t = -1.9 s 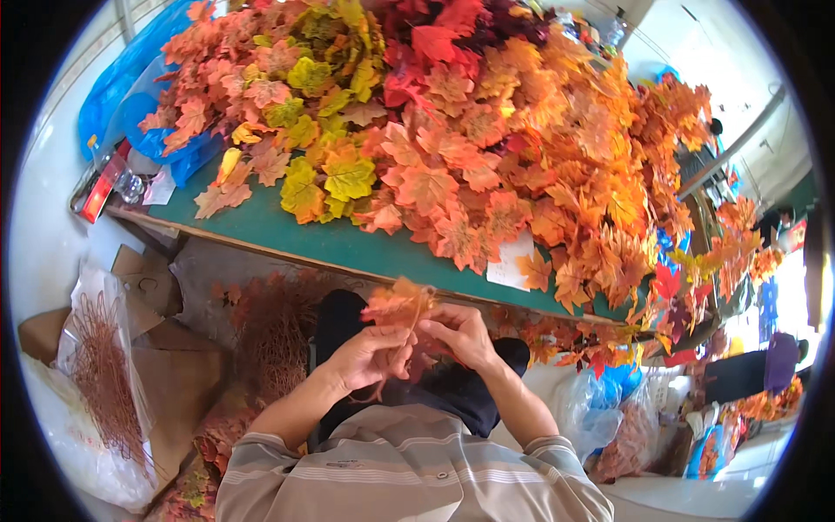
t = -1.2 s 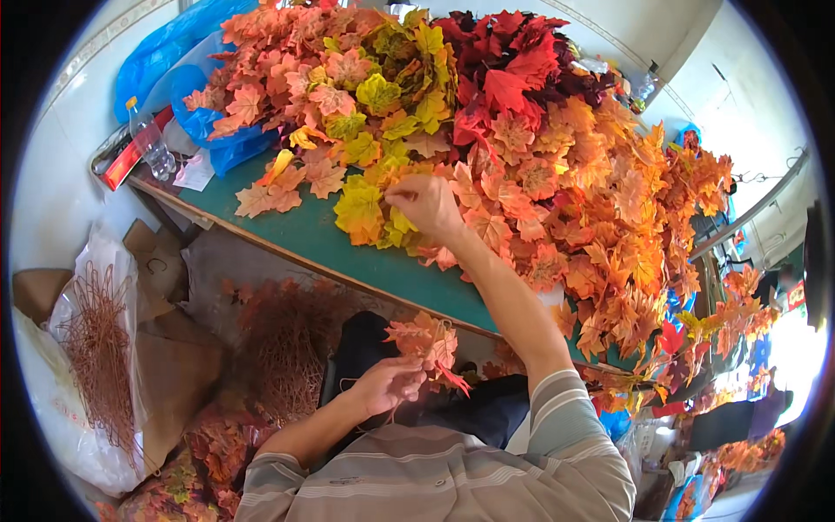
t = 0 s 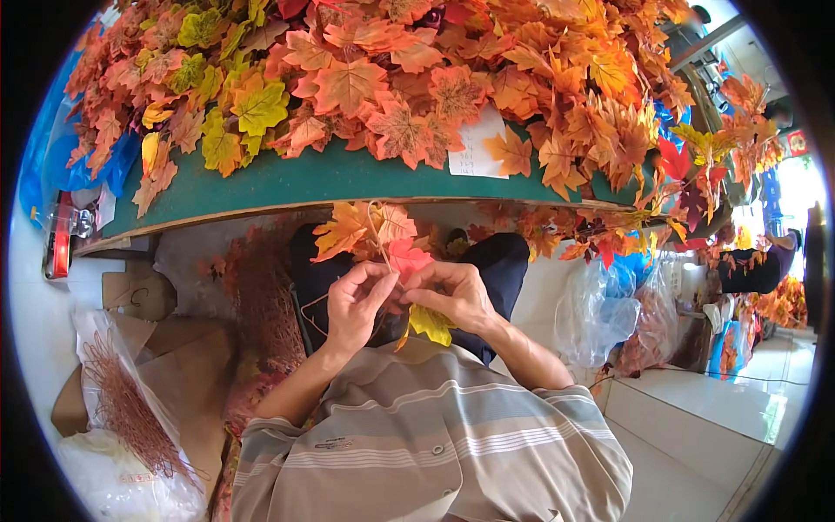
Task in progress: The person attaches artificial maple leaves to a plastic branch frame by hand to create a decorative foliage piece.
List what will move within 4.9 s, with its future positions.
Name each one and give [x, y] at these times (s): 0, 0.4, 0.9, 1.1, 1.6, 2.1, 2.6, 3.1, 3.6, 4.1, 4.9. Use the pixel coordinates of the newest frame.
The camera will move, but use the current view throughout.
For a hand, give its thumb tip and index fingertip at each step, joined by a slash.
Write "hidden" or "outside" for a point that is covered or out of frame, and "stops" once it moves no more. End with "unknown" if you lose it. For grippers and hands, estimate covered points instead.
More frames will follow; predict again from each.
plastic branch with maple leaves: [378, 245] [378, 248] [375, 249] [371, 247] [372, 250] [375, 251] [374, 251] [374, 251] [374, 255] [377, 259] [401, 260]
yellow-green maple leaf sprig: [428, 324] [427, 325] [431, 321] [431, 324] [428, 326] [427, 325] [425, 330] [423, 330] [427, 302] [413, 302] [416, 274]
left hand: [392, 278]/[396, 278] [394, 279]/[396, 279] [392, 285]/[394, 283] [387, 281]/[389, 279] [392, 285]/[392, 285] [393, 287]/[393, 287] [393, 287]/[394, 288] [394, 289]/[394, 289] [380, 308]/[394, 305] [379, 317]/[387, 318] [388, 290]/[393, 292]
right hand: [411, 293]/[410, 288] [410, 294]/[409, 289] [411, 286]/[413, 284] [413, 292]/[415, 288] [411, 297]/[411, 291] [410, 294]/[411, 290] [405, 299]/[408, 294] [407, 295]/[408, 294] [413, 266]/[413, 267] [408, 271]/[411, 270] [467, 164]/[468, 151]

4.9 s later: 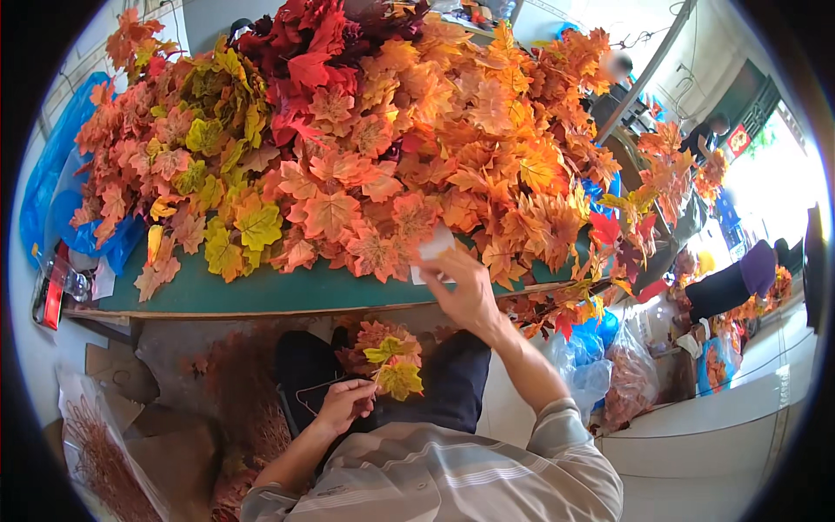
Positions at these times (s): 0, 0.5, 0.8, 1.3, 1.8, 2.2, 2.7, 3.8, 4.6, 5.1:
plastic branch with maple leaves: [380, 359] [371, 356] [371, 353] [368, 353] [370, 349] [369, 351] [361, 344] [367, 335] [370, 343] [370, 342]
yellow-green maple leaf sprig: [394, 369] [382, 365] [386, 360] [382, 358] [382, 354] [382, 356] [366, 337] [370, 322] [377, 321] [377, 323]
salmon maple leaf sprig: hidden hidden [329, 170] [323, 167] [328, 165] [328, 166] [379, 273] [382, 394] [389, 402] [388, 410]
left hand: [371, 385]/[375, 387] [361, 385]/[367, 387] [366, 382]/[372, 383] [362, 380]/[369, 381] [365, 378]/[370, 378] [365, 381]/[369, 381] [352, 368]/[358, 367] [372, 358]/[377, 356] [375, 373]/[378, 362] [374, 373]/[380, 368]
right hand: [428, 275]/[428, 265] [387, 219]/[387, 209] [336, 179]/[333, 167] [342, 170]/[343, 164] [350, 182]/[349, 173] [350, 178]/[349, 170] [419, 259]/[421, 254] [386, 367]/[386, 363] [390, 381]/[390, 376] [385, 380]/[387, 376]

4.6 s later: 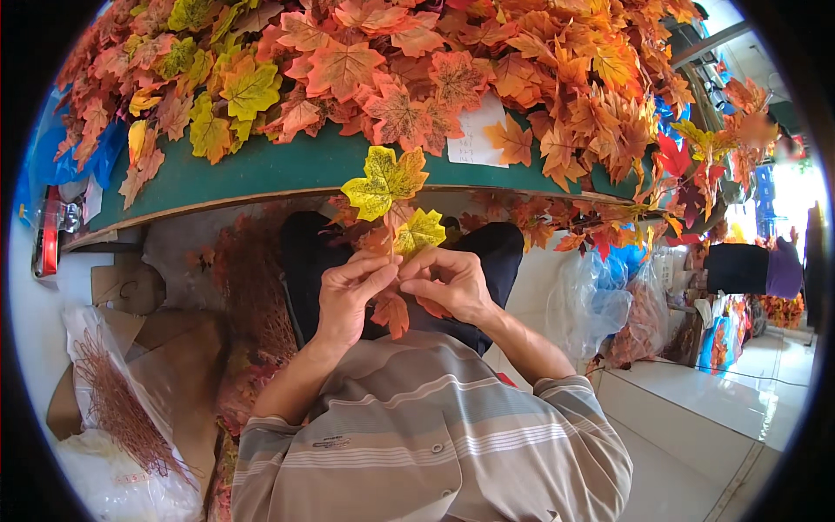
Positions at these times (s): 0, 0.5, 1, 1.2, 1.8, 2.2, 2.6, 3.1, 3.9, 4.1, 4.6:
yellow-green maple leaf sprig: [397, 205] [396, 208] [386, 210] [384, 206] [383, 206] [383, 207] [386, 212] [405, 231] [400, 231] [392, 226] [393, 218]
salmon maple leaf sprig: [402, 311] [400, 318] [405, 310] [409, 315] [406, 314] [400, 295] [396, 260] [429, 269] [427, 255] [426, 251] [424, 240]
red and burgundy maple leaf sprig: hidden hidden hidden hidden hidden hidden hidden outside [429, 13] [479, 170] [421, 321]
left hand: [389, 271]/[393, 258] [387, 271]/[395, 264] [379, 273]/[393, 263] [377, 271]/[391, 262] [386, 274]/[393, 268] [376, 273]/[390, 270] [383, 284]/[387, 283] [383, 279]/[389, 281] [379, 271]/[384, 271] [371, 263]/[376, 265] [371, 271]/[380, 266]
right hand: [406, 284]/[407, 277] [400, 281]/[402, 275] [395, 275]/[397, 270] [394, 279]/[396, 274] [398, 277]/[403, 267] [404, 254]/[408, 248] [398, 256]/[400, 246] outside outside [467, 123]/[480, 118] [394, 291]/[387, 281]

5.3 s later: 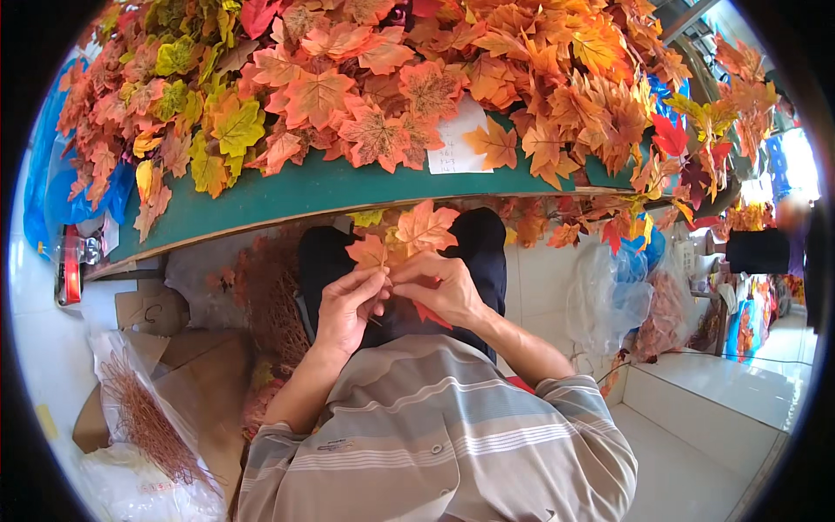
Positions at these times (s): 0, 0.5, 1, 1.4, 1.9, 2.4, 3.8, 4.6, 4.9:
plastic branch with maple leaves: [395, 248] [394, 251] [391, 250] [389, 253] [389, 248] [386, 247] [376, 242] [349, 232] [342, 243]
yellow-green maple leaf sprig: [376, 218] [389, 218] [385, 218] [383, 220] [384, 218] [375, 221] hidden [293, 230] [287, 243]
salmon maple leaf sprig: [404, 238] [403, 242] [399, 243] [397, 245] [393, 244] [396, 241] [392, 233] [353, 195] [337, 209]
red and burgundy maple leaf sprig: [425, 311] [423, 314] [420, 315] [419, 316] [417, 314] [419, 309] [422, 256] [398, 230] [383, 239]
orange maple leaf sprig: hidden hidden hidden hidden hidden hidden outside [442, 299] [404, 328]
left hand: [375, 275]/[383, 269] [383, 282]/[385, 271] [379, 282]/[382, 272] [378, 284]/[381, 274] [380, 284]/[384, 275] [375, 286]/[383, 279] [365, 274]/[381, 273] [362, 268]/[373, 266] [358, 285]/[364, 278]
right hand: [400, 287]/[398, 278] [398, 293]/[396, 282] [395, 296]/[394, 285] [394, 296]/[393, 286] [391, 289]/[393, 283] [390, 293]/[392, 290] outside [428, 270]/[425, 260] [392, 304]/[389, 293]

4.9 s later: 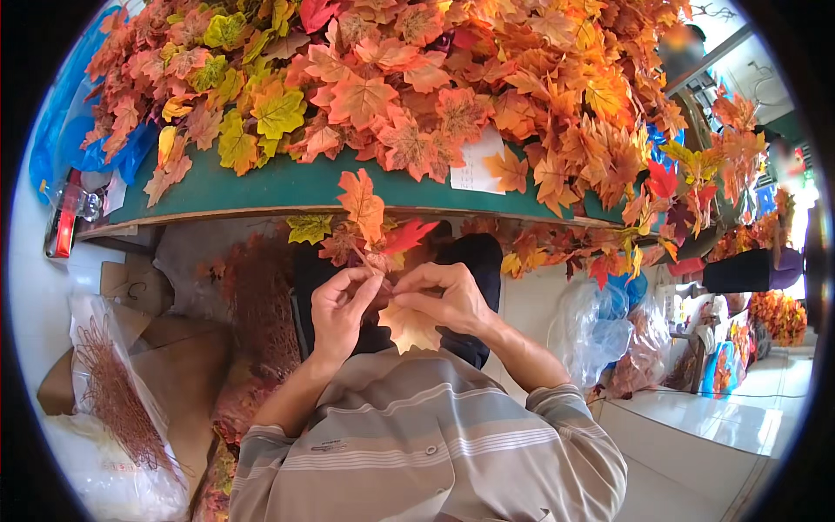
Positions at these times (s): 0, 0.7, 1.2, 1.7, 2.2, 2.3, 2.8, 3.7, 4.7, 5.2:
plastic branch with maple leaves: [363, 238] [362, 240] [364, 243] [369, 241] [388, 246] [392, 244] [383, 246] [362, 243] [340, 231] [339, 242]
yellow-green maple leaf sprig: [309, 228] [307, 227] [308, 228] [311, 224] hidden hidden hidden [327, 240] [297, 228] hidden
salmon maple leaf sprig: [363, 205] [360, 207] [365, 212] [372, 215] [391, 226] [398, 221] [390, 201] hidden hidden hidden
red and burgundy maple leaf sprig: [406, 236] [408, 236] [412, 239] [411, 240] [395, 243] [392, 244] [377, 247] [416, 248] [378, 228] [385, 251]
orange maple leaf sprig: [411, 325] [417, 324] [415, 324] [412, 311] [414, 284] [420, 285] [413, 284] [349, 226] [322, 200] [329, 220]
left hand: [372, 278]/[377, 274] [380, 282]/[381, 277] [384, 286]/[384, 282] [385, 283]/[386, 285] [377, 297]/[393, 287] [375, 298]/[394, 290] [371, 303]/[381, 297] [319, 272]/[335, 266] [299, 247]/[311, 243] [311, 276]/[323, 277]
right hand: [402, 300]/[400, 290] [400, 299]/[399, 291] [399, 297]/[399, 292] [397, 282]/[397, 281] [408, 257]/[408, 258] [409, 261]/[410, 261] [409, 254]/[410, 252] [394, 266]/[384, 250] [418, 267]/[413, 260] [365, 264]/[357, 236]

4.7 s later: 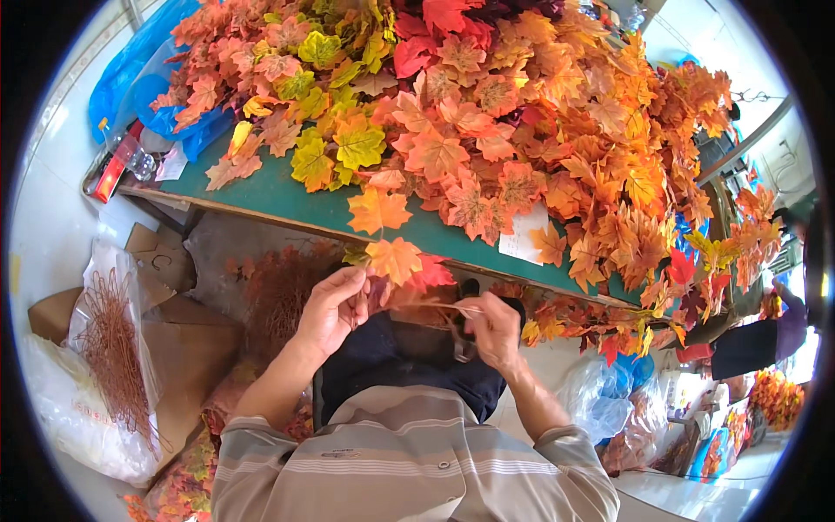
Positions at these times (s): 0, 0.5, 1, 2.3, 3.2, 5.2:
plastic branch with maple leaves: [394, 268] [393, 277] [414, 298] [410, 293] [427, 303] [432, 290]
red and burgundy maple leaf sprig: [429, 273] [428, 295] [427, 315] hidden hidden hidden
orange maple leaf sprig: [386, 236] [387, 255] [400, 282] [406, 285] [428, 295] [429, 275]
salmon maple leaf sprig: hidden hidden hidden hidden [489, 173] [436, 355]
left hand: [355, 272]/[367, 271] [359, 301]/[369, 305] [381, 323]/[393, 327] [377, 318]/[390, 318] [402, 329]/[414, 328] [424, 323]/[429, 313]
right hand: [455, 315]/[451, 309] [412, 303]/[411, 276] [426, 297]/[426, 288] [663, 451]/[645, 453] [496, 171]/[499, 163] [439, 338]/[438, 330]

